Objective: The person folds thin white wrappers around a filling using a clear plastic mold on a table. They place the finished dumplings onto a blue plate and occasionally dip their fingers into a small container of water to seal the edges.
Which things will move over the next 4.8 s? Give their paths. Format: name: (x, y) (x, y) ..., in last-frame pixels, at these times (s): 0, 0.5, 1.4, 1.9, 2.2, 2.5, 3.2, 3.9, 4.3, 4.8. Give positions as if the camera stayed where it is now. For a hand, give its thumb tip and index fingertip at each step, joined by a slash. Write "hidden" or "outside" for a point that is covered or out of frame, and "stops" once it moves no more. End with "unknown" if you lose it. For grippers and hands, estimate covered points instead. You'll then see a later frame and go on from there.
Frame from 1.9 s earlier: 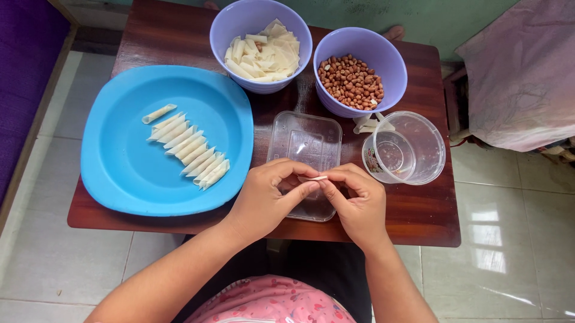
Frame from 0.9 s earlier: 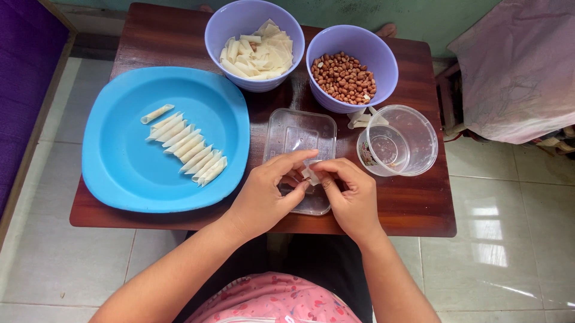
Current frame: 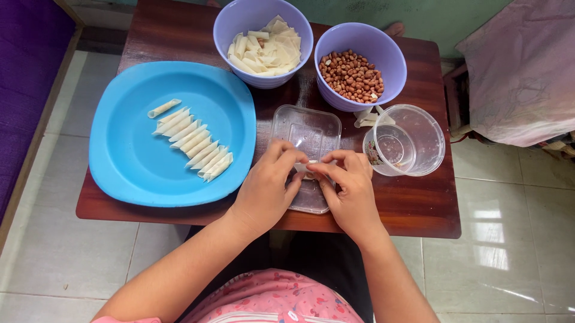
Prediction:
left hand: (298, 174)/(305, 162) (301, 177)/(306, 173) (302, 184)/(309, 160) (303, 185)/(310, 163) (303, 186)/(310, 162) (303, 185)/(311, 146) (302, 178)/(312, 150) (299, 176)/(312, 157) (302, 174)/(307, 171) (304, 176)/(309, 168)
right hand: (317, 173)/(310, 168) (319, 175)/(308, 167) (310, 180)/(308, 174) (310, 180)/(309, 174) (311, 177)/(310, 171) (310, 179)/(308, 168) (310, 182)/(307, 173) (312, 178)/(308, 171) (309, 182)/(308, 172) (312, 177)/(311, 173)

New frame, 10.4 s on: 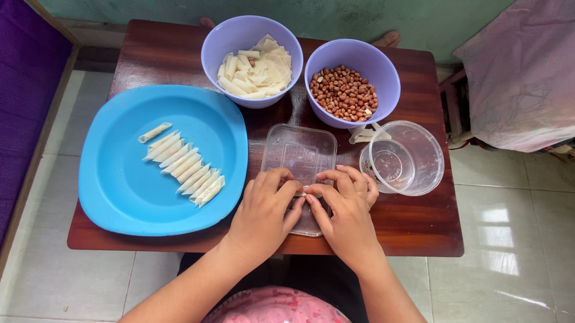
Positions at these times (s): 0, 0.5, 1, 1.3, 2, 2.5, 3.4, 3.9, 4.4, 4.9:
thin white wrapper: (305, 191) (304, 192) (304, 191) (303, 193) (303, 192) (303, 193) (303, 194) (300, 196) (303, 199) (280, 210)
left hand: (300, 197)/(297, 192) (298, 196)/(296, 192) (299, 194)/(296, 191) (299, 197)/(296, 190) (299, 194)/(294, 195) (301, 196)/(297, 192) (302, 196)/(298, 195) (301, 198)/(299, 192) (304, 203)/(304, 199) (274, 219)/(279, 208)
right hand: (309, 197)/(307, 194) (306, 198)/(306, 195) (309, 196)/(308, 191) (308, 197)/(307, 195) (306, 196)/(304, 188) (308, 197)/(307, 193) (309, 197)/(308, 192) (308, 200)/(307, 195) (308, 203)/(306, 199) (285, 212)/(284, 211)

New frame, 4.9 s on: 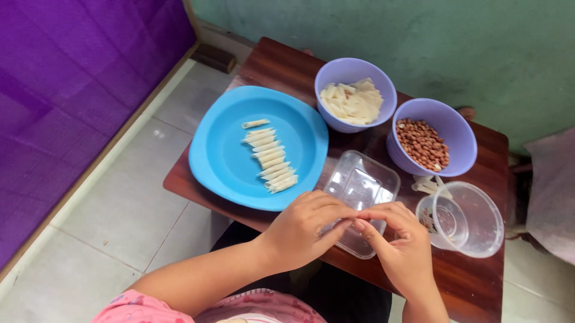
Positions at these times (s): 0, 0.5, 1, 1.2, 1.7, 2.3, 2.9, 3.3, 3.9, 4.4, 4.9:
thin white wrapper: (354, 218) (279, 180) stops
thin white wrapper: hidden hidden hidden hidden hidden hidden hidden hidden hidden (354, 113) (358, 97)
left hand: (348, 224)/(357, 215) (276, 180)/(281, 175) (274, 180)/(274, 179) (273, 179)/(273, 179) (274, 180)/(274, 180) (275, 175)/(275, 174) (279, 177)/(279, 178) (281, 176)/(282, 175) (338, 126)/(332, 129) (346, 109)/(341, 106) (365, 99)/(355, 95)
right hand: (356, 222)/(355, 221) (283, 178)/(281, 176) (280, 178)/(283, 177) (281, 177)/(282, 174) (281, 177)/(281, 174) (289, 171)/(289, 169) (287, 179)/(287, 175) (291, 176)/(290, 171) (385, 103)/(377, 99) (372, 108)/(366, 112) (370, 96)/(370, 97)

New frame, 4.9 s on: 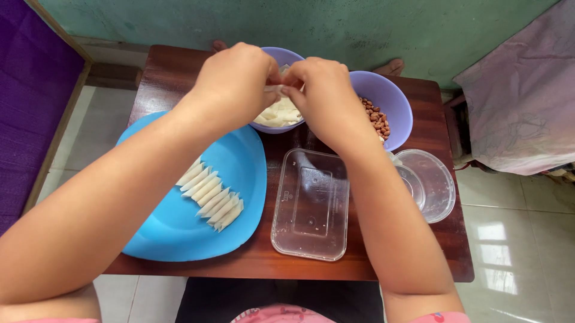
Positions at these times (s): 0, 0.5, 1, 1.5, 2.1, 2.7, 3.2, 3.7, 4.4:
thin white wrapper: (277, 91) (321, 237) (326, 221) (323, 220) (324, 216) stops
left hand: (282, 94)/(271, 92) (318, 238)/(324, 236) (318, 225)/(324, 221) (321, 228)/(319, 219) (318, 229)/(323, 219) (356, 217)/(349, 217) (353, 125)/(354, 130) (346, 116)/(349, 126) (334, 239)/(336, 223)
right hand: (284, 91)/(284, 92) (331, 234)/(336, 229) (336, 226)/(329, 219) (329, 231)/(327, 218) (327, 231)/(326, 221) (397, 186)/(392, 174) (386, 136)/(383, 143) (369, 135)/(357, 136) (355, 242)/(359, 234)

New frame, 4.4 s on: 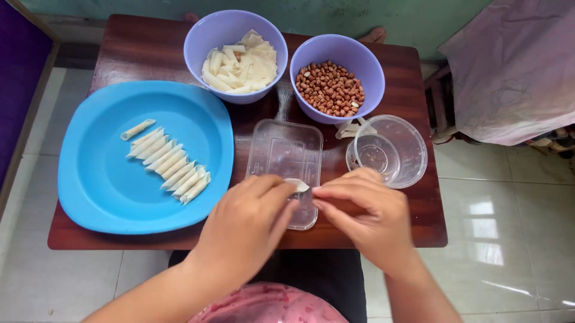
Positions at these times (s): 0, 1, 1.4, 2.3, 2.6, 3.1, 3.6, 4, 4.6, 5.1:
thin white wrapper: (297, 186) (288, 191) (289, 189) (289, 189) (287, 194) (287, 191) (293, 193) stops
left hand: (293, 202)/(295, 186) (285, 202)/(285, 204) (285, 201)/(285, 204) (285, 199)/(284, 199) (283, 202)/(284, 199) (285, 202)/(286, 203) (284, 200)/(286, 196) stops
right hand: (312, 203)/(315, 194) (292, 200)/(289, 196) (292, 201)/(288, 194) (294, 204)/(287, 196) (292, 203)/(285, 197) (292, 204)/(285, 198) (293, 202)/(291, 194) (294, 199)/(293, 195) stops

